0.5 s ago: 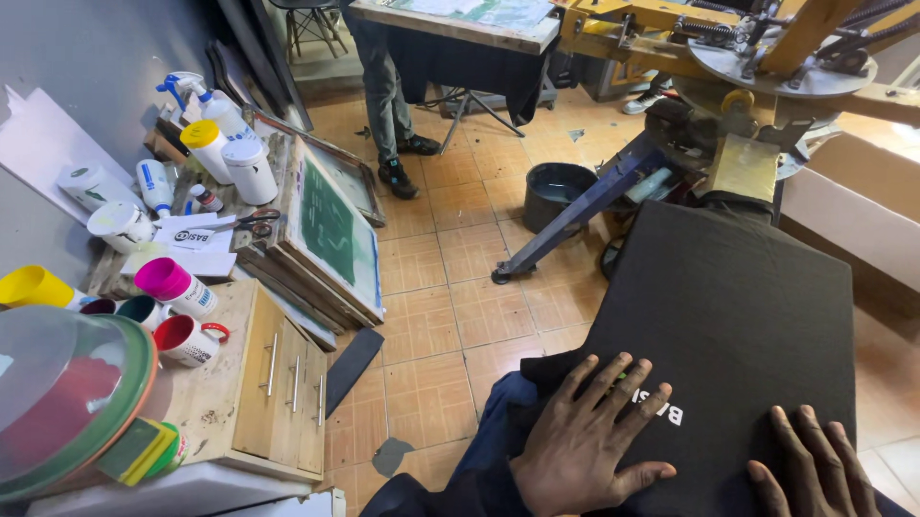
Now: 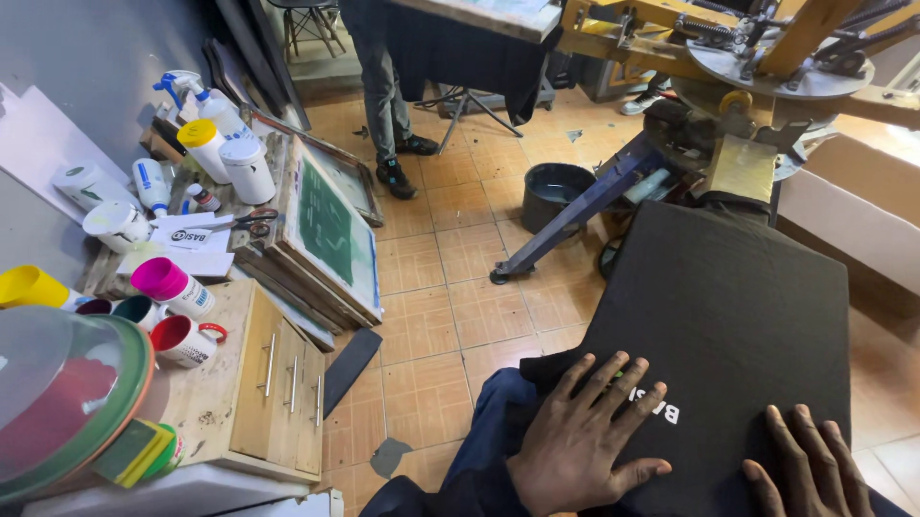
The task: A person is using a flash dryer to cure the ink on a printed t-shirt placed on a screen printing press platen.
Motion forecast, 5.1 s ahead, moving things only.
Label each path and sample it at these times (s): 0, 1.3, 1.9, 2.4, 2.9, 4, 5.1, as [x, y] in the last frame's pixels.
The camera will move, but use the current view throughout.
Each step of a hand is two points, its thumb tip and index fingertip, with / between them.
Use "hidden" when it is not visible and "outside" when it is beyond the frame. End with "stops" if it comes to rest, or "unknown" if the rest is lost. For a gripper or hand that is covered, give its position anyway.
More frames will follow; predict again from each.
black printed t-shirt on platen: [723, 352] [571, 287] [614, 217] [614, 217] hidden hidden hidden
black printed t-shirt on platen: hidden outside outside outside [752, 377] [707, 350] [710, 374]
yellow screen printing press carousel: [776, 65] [907, 97] outside outside hidden [763, 89] hidden
left hand: [669, 469]/[665, 385] [494, 366]/[480, 351] [707, 491]/[711, 482] outside outside/[766, 459] [659, 454]/[669, 378] [646, 450]/[626, 352]
right hand: [757, 456]/[777, 412] outside outside outside outside/[753, 460] [685, 482]/[679, 407] [730, 443]/[750, 379]

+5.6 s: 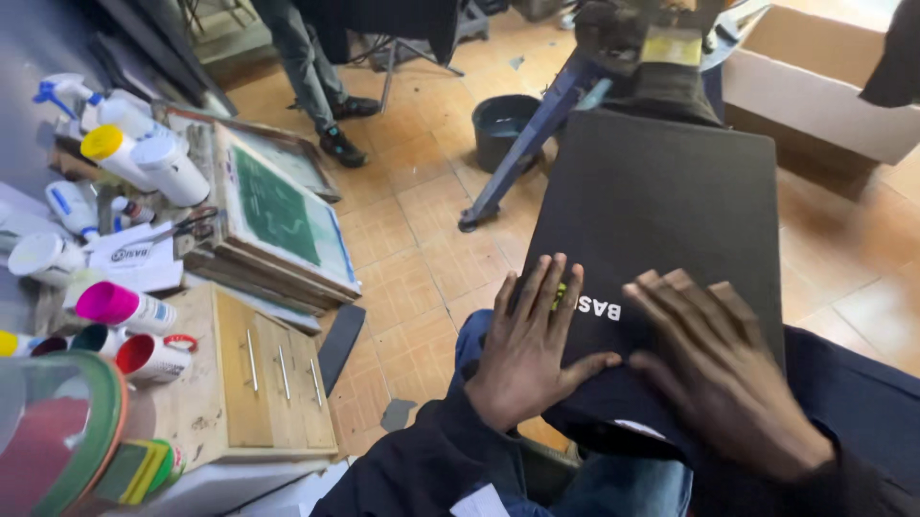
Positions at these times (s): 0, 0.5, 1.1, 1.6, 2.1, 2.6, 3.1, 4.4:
black printed t-shirt on platen: [661, 258] [658, 263] [622, 262] [442, 164] [550, 87] [550, 87] hidden hidden
black printed t-shirt on platen: [897, 65] [897, 65] [897, 65] [897, 65] [897, 65] outside [725, 253] [728, 266]
left hand: [615, 357]/[579, 266] [598, 359]/[558, 269] [533, 330]/[518, 255] [408, 313]/[426, 313] [672, 425]/[676, 415] [810, 454]/[819, 363] [651, 371]/[647, 285] [688, 401]/[670, 304]
right hand: [638, 363]/[639, 287] [612, 369]/[603, 299] [619, 360]/[631, 281] [652, 407]/[636, 391] [719, 422]/[700, 399] [796, 396]/[795, 328] [707, 364]/[704, 292] [730, 302]/[753, 249]

